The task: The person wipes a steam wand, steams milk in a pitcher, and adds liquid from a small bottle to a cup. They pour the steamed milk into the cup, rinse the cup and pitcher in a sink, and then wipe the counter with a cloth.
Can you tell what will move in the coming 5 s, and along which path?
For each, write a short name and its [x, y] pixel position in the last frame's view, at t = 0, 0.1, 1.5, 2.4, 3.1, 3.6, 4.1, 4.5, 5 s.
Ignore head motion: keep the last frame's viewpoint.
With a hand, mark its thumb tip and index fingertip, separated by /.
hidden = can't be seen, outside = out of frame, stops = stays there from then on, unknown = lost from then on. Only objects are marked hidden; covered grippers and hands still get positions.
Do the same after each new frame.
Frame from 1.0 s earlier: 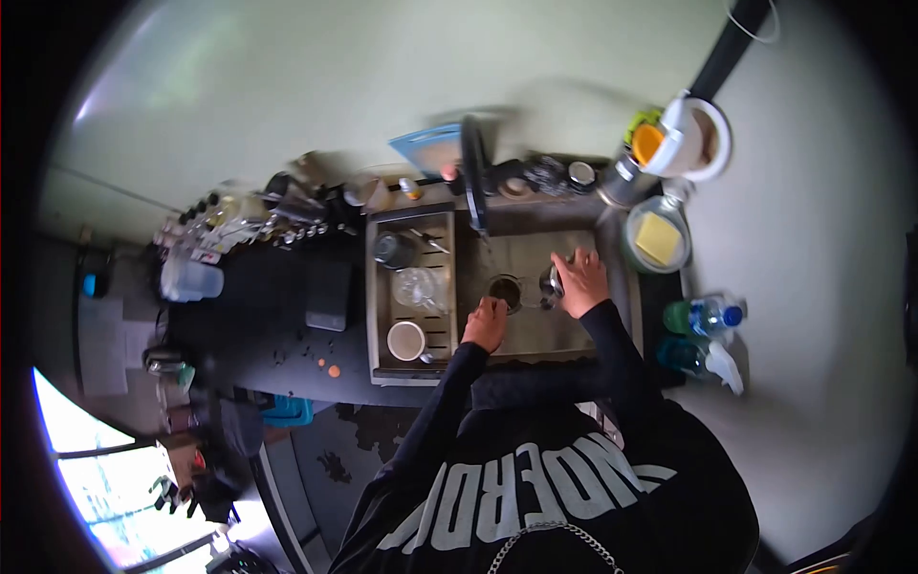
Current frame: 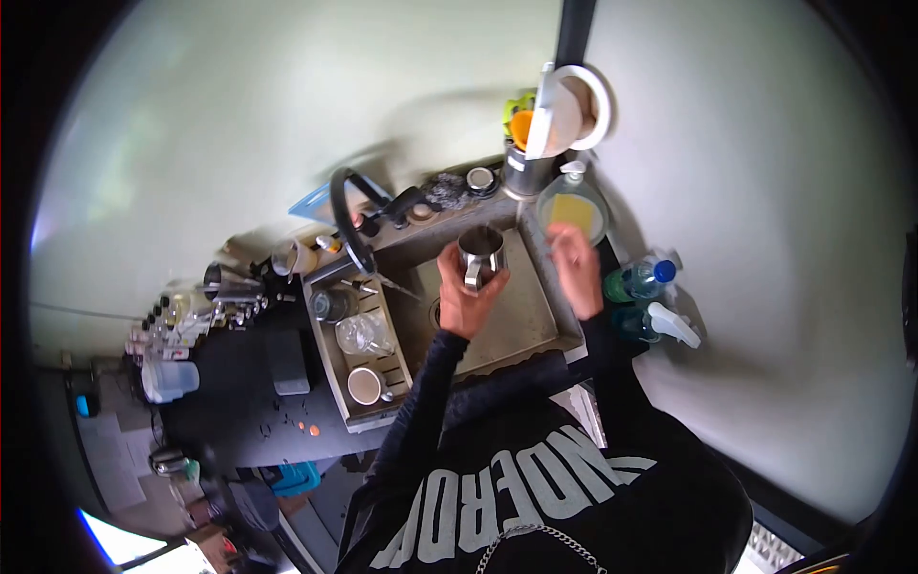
stainless steel milk pitcher: [480, 253] [498, 231] [550, 185] [541, 188] [427, 424] [385, 523] outside outside [275, 564]
dark cleaning cloth: [509, 386] [509, 386] [509, 386] [509, 386] [488, 396] [387, 505] [356, 566] [338, 482] [244, 404]
left hand: [505, 275]/[465, 245] [518, 257]/[480, 220] [546, 208]/[538, 165] [539, 210]/[528, 171] [461, 440]/[405, 413] [416, 545]/[379, 517] outside outside outside/[267, 561]
right hand: [553, 240]/[550, 231] [577, 207]/[573, 198] [576, 161]/[576, 165] [574, 159]/[581, 159] [509, 390]/[506, 376] [421, 557]/[387, 542] outside/[341, 572] [328, 507]/[321, 478] [228, 426]/[232, 417]

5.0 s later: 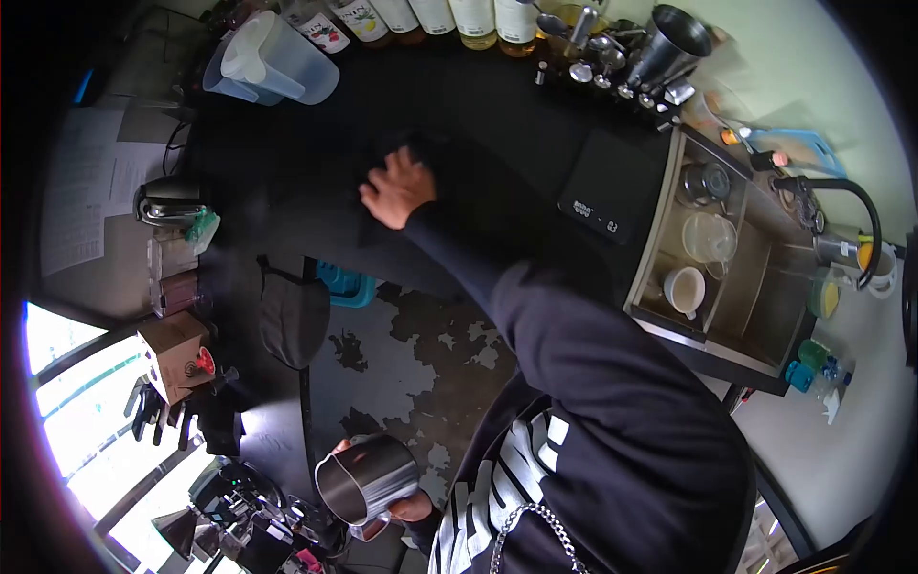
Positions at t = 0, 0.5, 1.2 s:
stainless steel milk pitcher: [367, 479] [298, 383] [219, 319]
dark cleaning cloth: [409, 169] [456, 120] [254, 190]
left hand: [378, 513]/[337, 463] [315, 417]/[277, 387] [223, 336]/[220, 323]
right hand: [363, 188]/[376, 178] [423, 127]/[439, 114] [257, 222]/[249, 199]

